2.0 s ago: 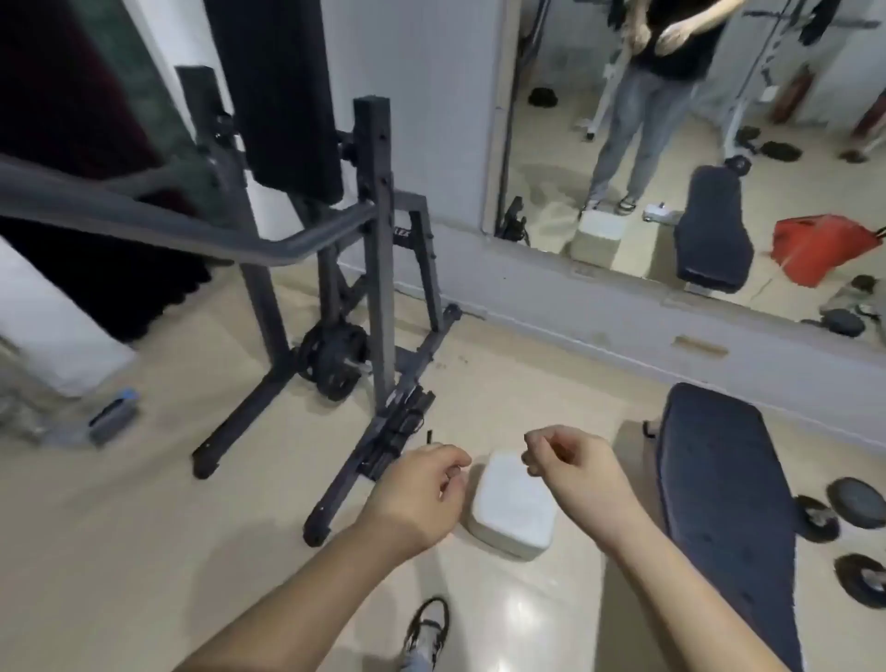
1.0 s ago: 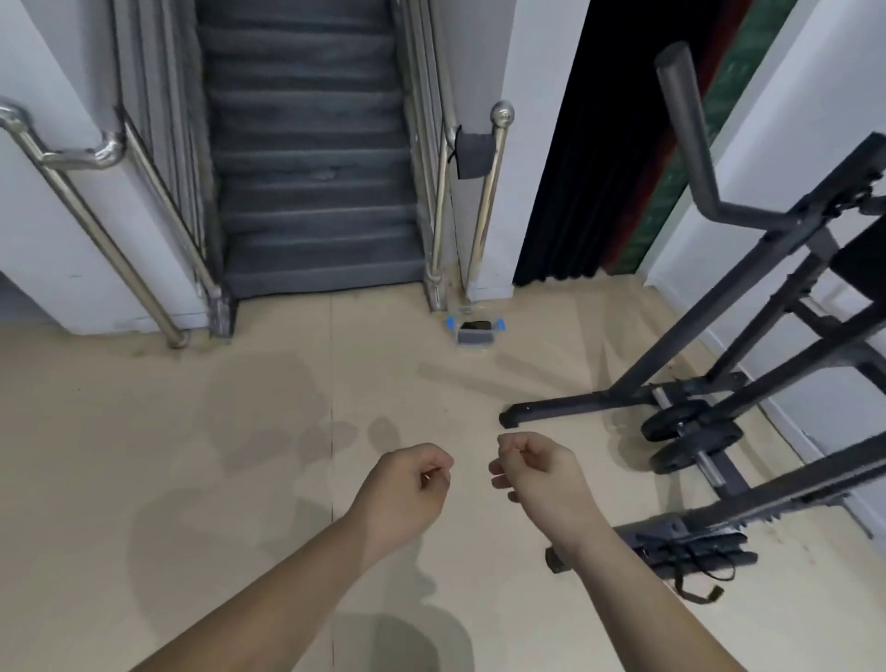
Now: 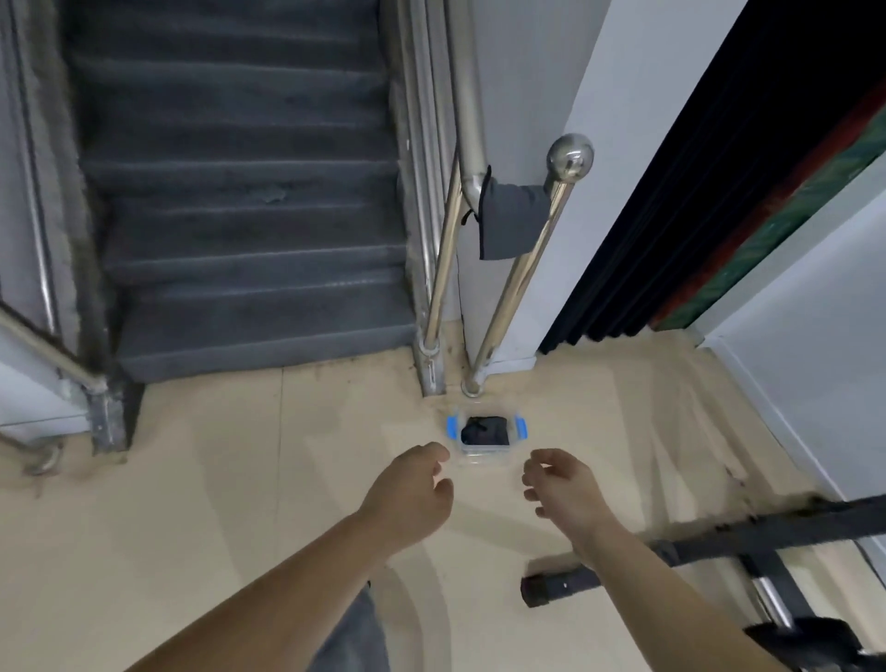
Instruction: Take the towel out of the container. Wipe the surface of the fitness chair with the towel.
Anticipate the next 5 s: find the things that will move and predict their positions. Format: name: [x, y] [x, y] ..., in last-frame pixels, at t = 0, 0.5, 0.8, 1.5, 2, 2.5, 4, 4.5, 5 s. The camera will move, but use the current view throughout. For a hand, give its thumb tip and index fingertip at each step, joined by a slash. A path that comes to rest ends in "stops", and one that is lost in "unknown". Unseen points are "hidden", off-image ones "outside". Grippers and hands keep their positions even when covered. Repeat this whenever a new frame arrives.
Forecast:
dark gray towel with green patch: [486, 431] [486, 431] [486, 431] [491, 433] [496, 422] [505, 384] hidden hidden hidden
left hand: [447, 477]/[448, 454] [465, 424]/[469, 415] [475, 433]/[474, 433] [485, 432]/[473, 419] [504, 419]/[503, 417] [520, 369]/[523, 369] unknown
right hand: [530, 467]/[528, 458] [509, 419]/[510, 418] [500, 432]/[498, 439] [500, 432]/[519, 421] [518, 413]/[525, 409] [527, 354]/[511, 370] unknown

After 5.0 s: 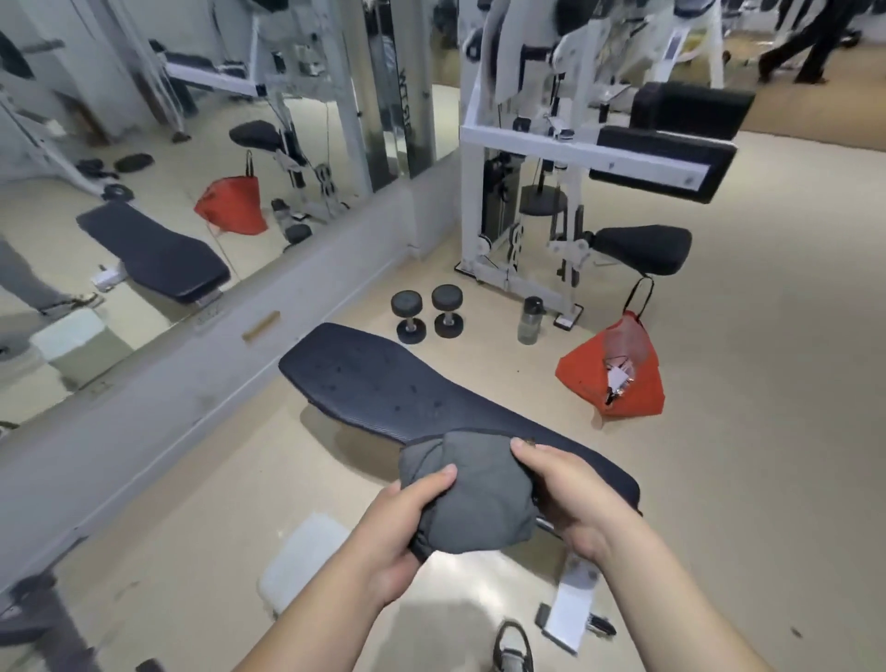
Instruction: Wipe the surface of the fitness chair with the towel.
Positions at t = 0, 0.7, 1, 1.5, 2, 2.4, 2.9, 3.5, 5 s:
dark gray towel with green patch: [471, 493] [435, 314] [419, 302] [380, 303] [348, 313] [386, 354] [386, 377] [375, 370] [334, 344]
left hand: [456, 476]/[465, 470] [431, 295]/[433, 297] [422, 284]/[424, 283] [381, 291]/[386, 295] [349, 314]/[351, 312] [378, 362]/[387, 349] [380, 384]/[391, 369] [365, 372]/[382, 363] [326, 349]/[336, 334]
right hand: [511, 449]/[496, 460] [455, 301]/[461, 315] [433, 282]/[436, 299] [397, 282]/[391, 294] [392, 330]/[390, 335] [411, 352]/[415, 358] [410, 357]/[411, 365] [403, 353]/[411, 367] [363, 345]/[378, 353]

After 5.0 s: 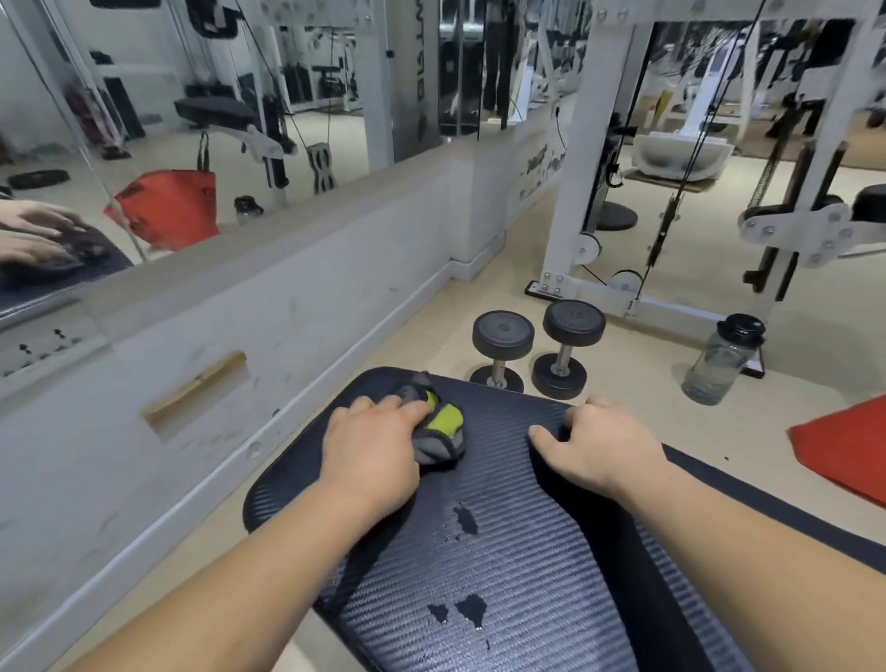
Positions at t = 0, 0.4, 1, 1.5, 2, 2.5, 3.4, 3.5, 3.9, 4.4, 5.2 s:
dark gray towel with green patch: [432, 425] [443, 423] [451, 520] [419, 477] [497, 608] [462, 517] [413, 430] [500, 471] [585, 480] [695, 495] [764, 564]
left hand: [410, 444]/[432, 394] [427, 447]/[439, 399] [423, 548]/[454, 482] [416, 507]/[414, 447] [463, 647]/[493, 559] [426, 543]/[450, 476] [401, 457]/[403, 408] [479, 498]/[496, 439] [558, 501]/[575, 447] [666, 509]/[701, 451] [734, 563]/[766, 500]
right hand: [531, 423]/[568, 448] [540, 435]/[562, 440] [531, 444]/[568, 443] [532, 446]/[565, 433] [531, 445]/[566, 430] [532, 445]/[566, 432] [529, 441]/[562, 432] [530, 440]/[558, 426] [726, 485]/[722, 504] [834, 521]/[796, 515] [825, 536]/[790, 503]

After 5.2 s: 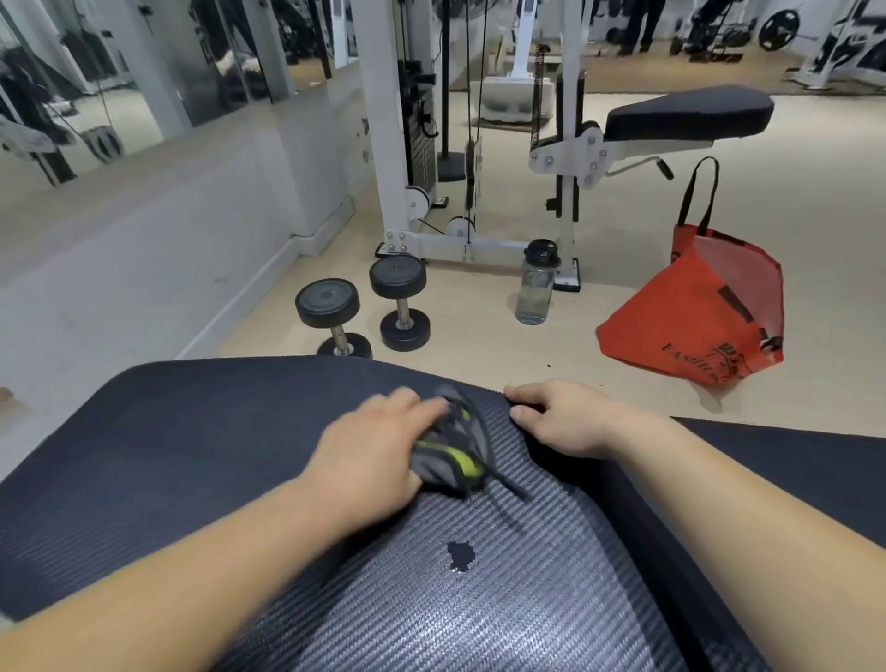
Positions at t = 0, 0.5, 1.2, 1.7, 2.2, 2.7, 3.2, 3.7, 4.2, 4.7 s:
dark gray towel with green patch: [448, 446] [439, 468] [385, 456] [430, 532] [347, 595] [300, 514] [472, 446] [514, 443] [585, 476] [566, 449]
left hand: [426, 453]/[450, 395] [427, 502]/[422, 419] [368, 480]/[372, 400] [421, 567]/[459, 469] [306, 647]/[366, 551] [278, 546]/[298, 461] [490, 494]/[473, 415] [433, 440]/[468, 418] [489, 498]/[525, 475] [489, 497]/[521, 467]
right hand: [512, 409]/[504, 391] [485, 415]/[506, 421] [462, 423]/[507, 421] [453, 412]/[483, 406] [389, 447]/[402, 434] [393, 481]/[397, 464] [530, 515]/[508, 441] [507, 479]/[525, 446] [573, 513]/[595, 487] [565, 495]/[569, 466]

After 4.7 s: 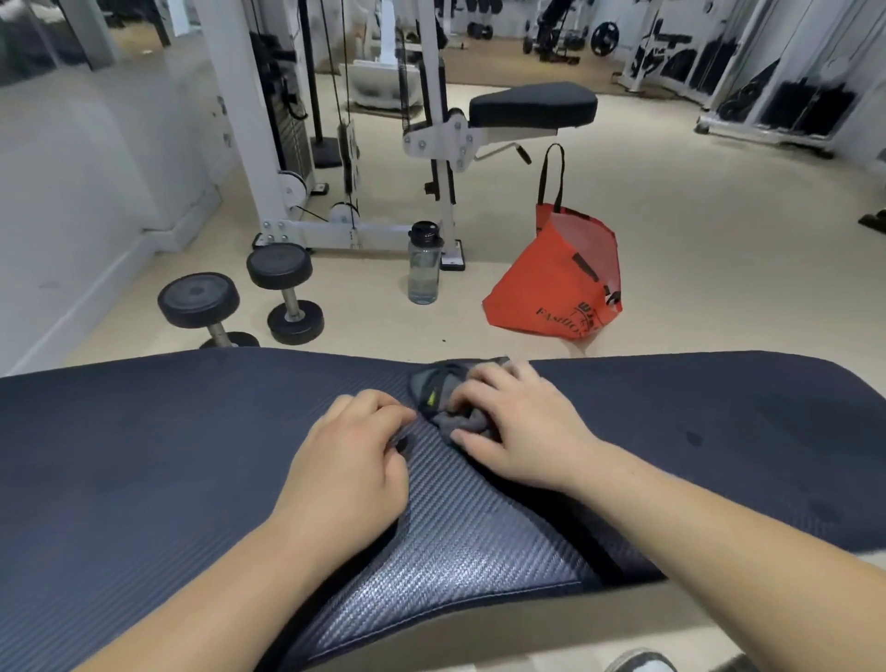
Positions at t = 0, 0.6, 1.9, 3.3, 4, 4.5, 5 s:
dark gray towel with green patch: [451, 396] [468, 405] [556, 442] [623, 472] [688, 458] [667, 403] [619, 377]
left hand: [386, 448]/[413, 418] [385, 447]/[415, 409] [488, 458]/[499, 440] [505, 439]/[518, 440] [603, 429]/[608, 431] [599, 431]/[615, 422] [598, 434]/[612, 420]
right hand: [453, 435]/[456, 411] [460, 442]/[467, 418] [557, 478]/[562, 459] [634, 521]/[629, 499] [691, 482]/[690, 465] [659, 428]/[656, 417] [624, 398]/[623, 390]

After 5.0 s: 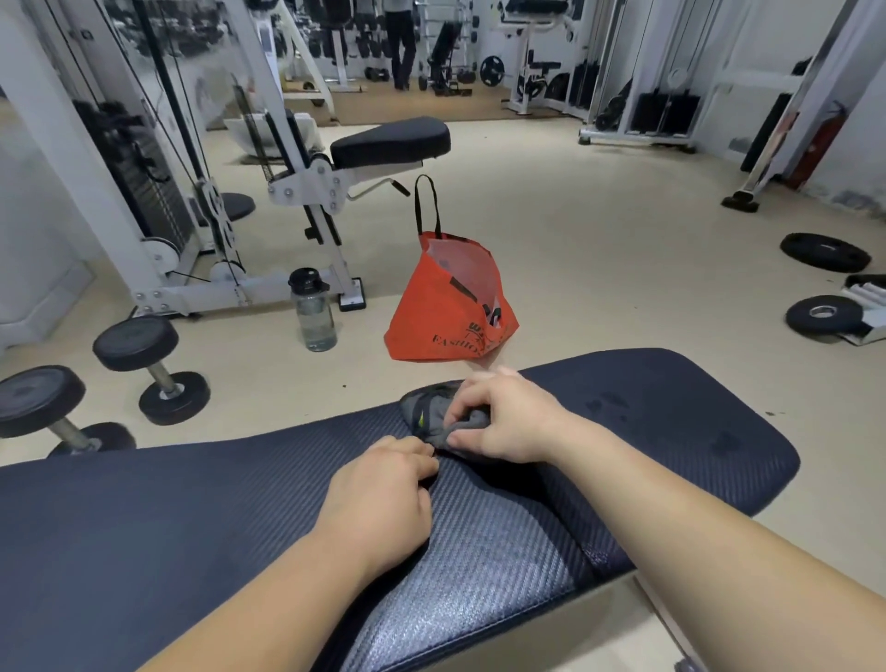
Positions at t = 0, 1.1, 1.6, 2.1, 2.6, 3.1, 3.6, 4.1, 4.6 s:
dark gray towel with green patch: [440, 414] [582, 489] [624, 442] [629, 429] [642, 441] [667, 418] [636, 390] [730, 408] [752, 423]
left hand: [418, 483]/[443, 461] [528, 458]/[528, 462] [526, 461]/[532, 456] [525, 438]/[534, 444] [660, 470]/[647, 397] [683, 446]/[670, 409] [641, 410]/[633, 378] [734, 420]/[738, 389] [744, 441]/[762, 410]
right hand: [446, 436]/[447, 427] [597, 512]/[597, 502] [616, 464]/[622, 457] [632, 451]/[627, 433] [672, 382]/[665, 385] [782, 422]/[753, 425] [782, 440]/[769, 426] [772, 445]/[763, 429] [769, 446]/[770, 431]

